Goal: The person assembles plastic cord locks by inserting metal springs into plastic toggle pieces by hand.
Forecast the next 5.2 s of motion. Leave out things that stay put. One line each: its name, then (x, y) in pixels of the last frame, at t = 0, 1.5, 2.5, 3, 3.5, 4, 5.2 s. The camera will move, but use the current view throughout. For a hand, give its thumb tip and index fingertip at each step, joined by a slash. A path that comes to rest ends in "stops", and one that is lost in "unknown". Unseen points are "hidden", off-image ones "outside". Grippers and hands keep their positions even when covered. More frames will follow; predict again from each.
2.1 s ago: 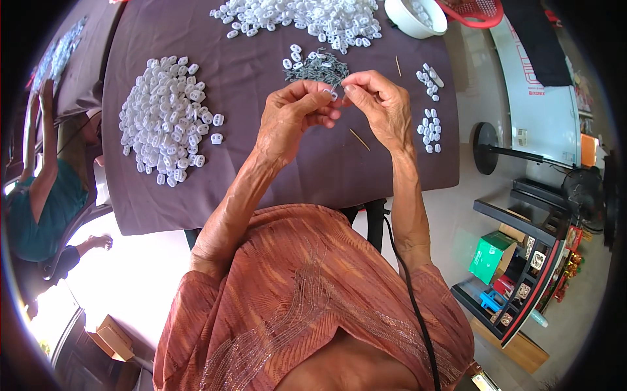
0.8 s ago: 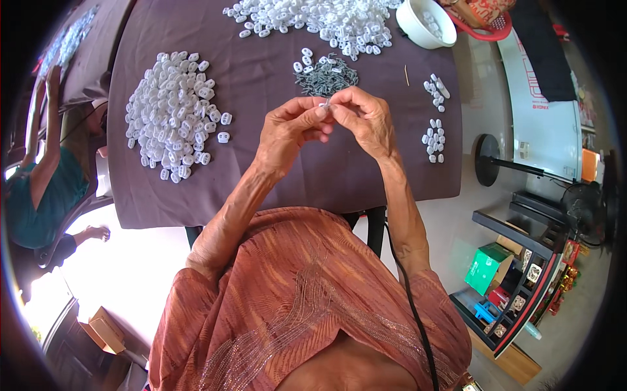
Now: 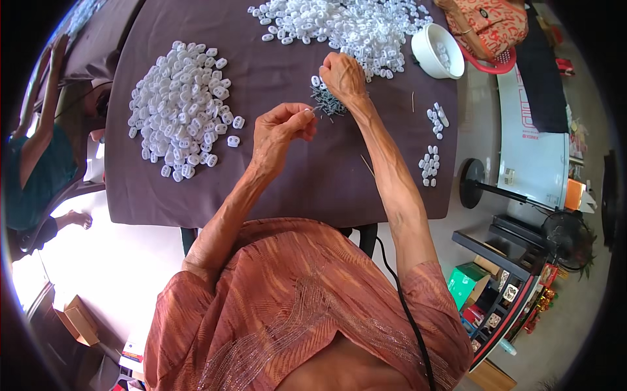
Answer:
small white plastic toggle plunger: (311, 110) (386, 107) (416, 91) (415, 91) (418, 92) (418, 94) (408, 93)
small metal spring: (315, 109) (391, 109) (424, 95) (421, 95) hidden hidden hidden
white plastic cord lock housing: hidden (394, 110) (434, 89) (431, 89) (427, 91) (423, 93) (412, 96)
left hand: (308, 111)/(311, 113) (383, 108)/(386, 110) (418, 95)/(420, 98) (419, 96)/(418, 99) (420, 99)/(418, 95) (416, 100)/(415, 95) (398, 91)/(402, 95)
right hand: (325, 66)/(329, 68) (401, 114)/(399, 107) (448, 94)/(447, 84) (444, 96)/(446, 85) unknown

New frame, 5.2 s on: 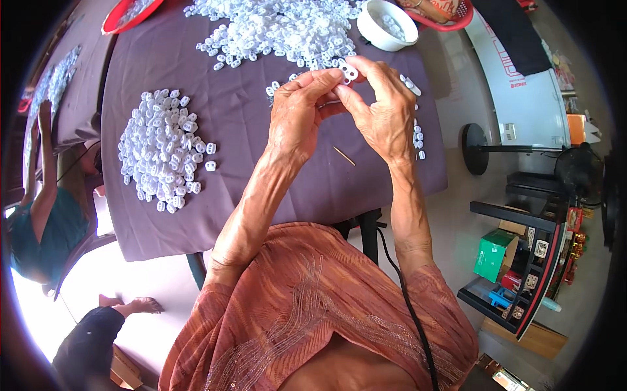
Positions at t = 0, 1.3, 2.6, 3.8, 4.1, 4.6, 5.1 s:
small white plastic toggle plunger: (344, 70) (348, 91) (341, 109) (318, 104) (317, 105) (319, 105) (314, 109)
white plastic cord lock housing: (349, 71) (352, 91) (345, 108) (321, 104) (320, 105) (321, 104) (316, 107)
left hand: (332, 72)/(341, 75) (339, 79)/(346, 87) (333, 98)/(338, 104) (305, 100)/(316, 103) (307, 104)/(317, 107) (316, 108)/(320, 108) (316, 113)/(318, 116)
right hand: (343, 88)/(352, 60) (343, 102)/(353, 80) (342, 115)/(348, 105) (319, 114)/(322, 95) (319, 116)/(320, 97) (327, 103)/(328, 103) (324, 107)/(325, 108)

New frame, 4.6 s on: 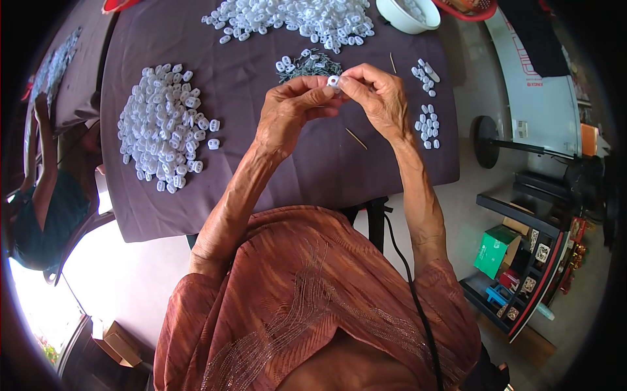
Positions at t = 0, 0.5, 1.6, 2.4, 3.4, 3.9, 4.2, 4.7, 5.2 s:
small white plastic toggle plunger: hidden hidden hidden hidden hidden hidden (263, 79) (272, 81) (306, 69)
left hand: (329, 86)/(333, 86) (329, 92)/(330, 95) (175, 116)/(178, 119) (170, 117)/(170, 115) (300, 52)/(302, 47) (294, 52)/(298, 45) (264, 82)/(264, 80) (271, 85)/(273, 82) (309, 74)/(307, 71)
right hand: (340, 81)/(342, 81) (337, 85)/(338, 86) (364, 90)/(361, 94) (371, 87)/(367, 91) unknown

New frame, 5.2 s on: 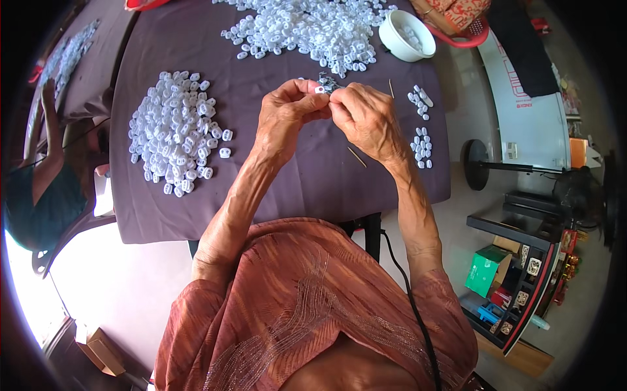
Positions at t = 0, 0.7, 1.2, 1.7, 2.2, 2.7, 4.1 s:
small white plastic toggle plunger: (320, 90) (370, 76) (368, 80) (366, 81) (368, 80) (360, 81) (348, 86)
small metal spring: (328, 92) (381, 80) (378, 82) (376, 82) (376, 83) (371, 81) (355, 80)
left hand: (323, 94)/(321, 92) (374, 83)/(371, 80) (369, 87)/(368, 82) (367, 88)/(368, 84) (368, 88)/(369, 85) (361, 84)/(366, 83) (348, 85)/(352, 86)
right hand: (337, 101)/(340, 99) (393, 76)/(391, 74) (387, 77)/(385, 76) (384, 78)/(383, 78) (382, 78)/(381, 78) (380, 78)/(375, 71) (371, 81)/(363, 76)

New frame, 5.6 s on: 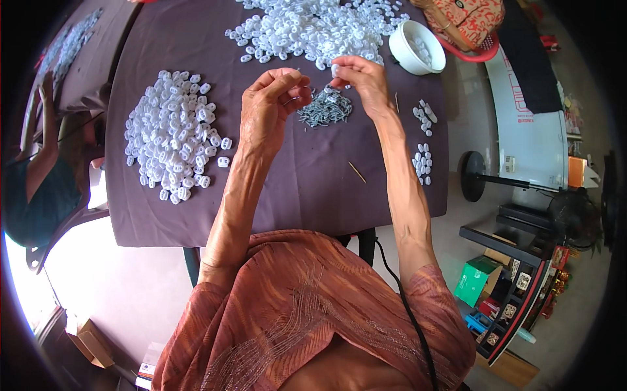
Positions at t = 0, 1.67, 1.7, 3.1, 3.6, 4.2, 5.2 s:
small white plastic toggle plunger: (298, 71) (346, 97) (346, 97) (383, 95) (383, 98) (382, 98) (383, 104)
small metal spring: hidden (357, 95) (357, 95) (394, 96) (391, 99) (389, 100) hidden
white plastic cord lock housing: (335, 70) (372, 106) (373, 109) (409, 97) (402, 95) (399, 96) (388, 105)
left hand: (295, 73)/(299, 75) (349, 98)/(353, 99) (350, 99)/(354, 100) (390, 99)/(388, 99) (389, 103)/(388, 102) (389, 103)/(388, 102) (379, 103)/(381, 107)
right hand: (337, 71)/(333, 65) (378, 113)/(379, 102) (380, 113)/(381, 102) (411, 104)/(409, 86) (409, 102)/(404, 84) (406, 101)/(401, 85) (389, 113)/(391, 94)

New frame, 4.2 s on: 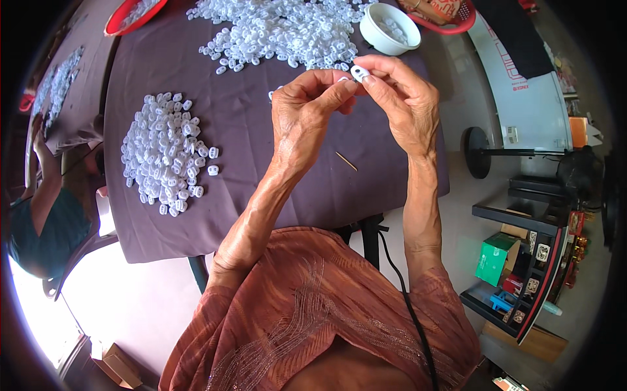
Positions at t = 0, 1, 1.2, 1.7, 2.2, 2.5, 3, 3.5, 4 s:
small white plastic toggle plunger: (343, 79) (350, 86) (347, 86) (349, 95) (348, 95) (350, 99) (352, 105) (349, 108) (348, 109)
white plastic cord lock housing: (360, 73) (354, 86) (351, 86) (353, 95) (352, 95) (354, 99) (355, 105) (353, 108) (351, 109)
left hand: (350, 83)/(351, 82) (344, 86)/(349, 89) (338, 82)/(344, 87) (337, 84)/(346, 92) (339, 87)/(345, 95) (342, 89)/(346, 97) (343, 94)/(347, 101) stops
right hand: (368, 77)/(359, 62) (357, 94)/(354, 75) (347, 98)/(351, 73) (346, 105)/(351, 83) (348, 107)/(354, 87) (349, 109)/(356, 91) (348, 114)/(358, 97) (347, 118)/(356, 101) (347, 119)/(356, 103)

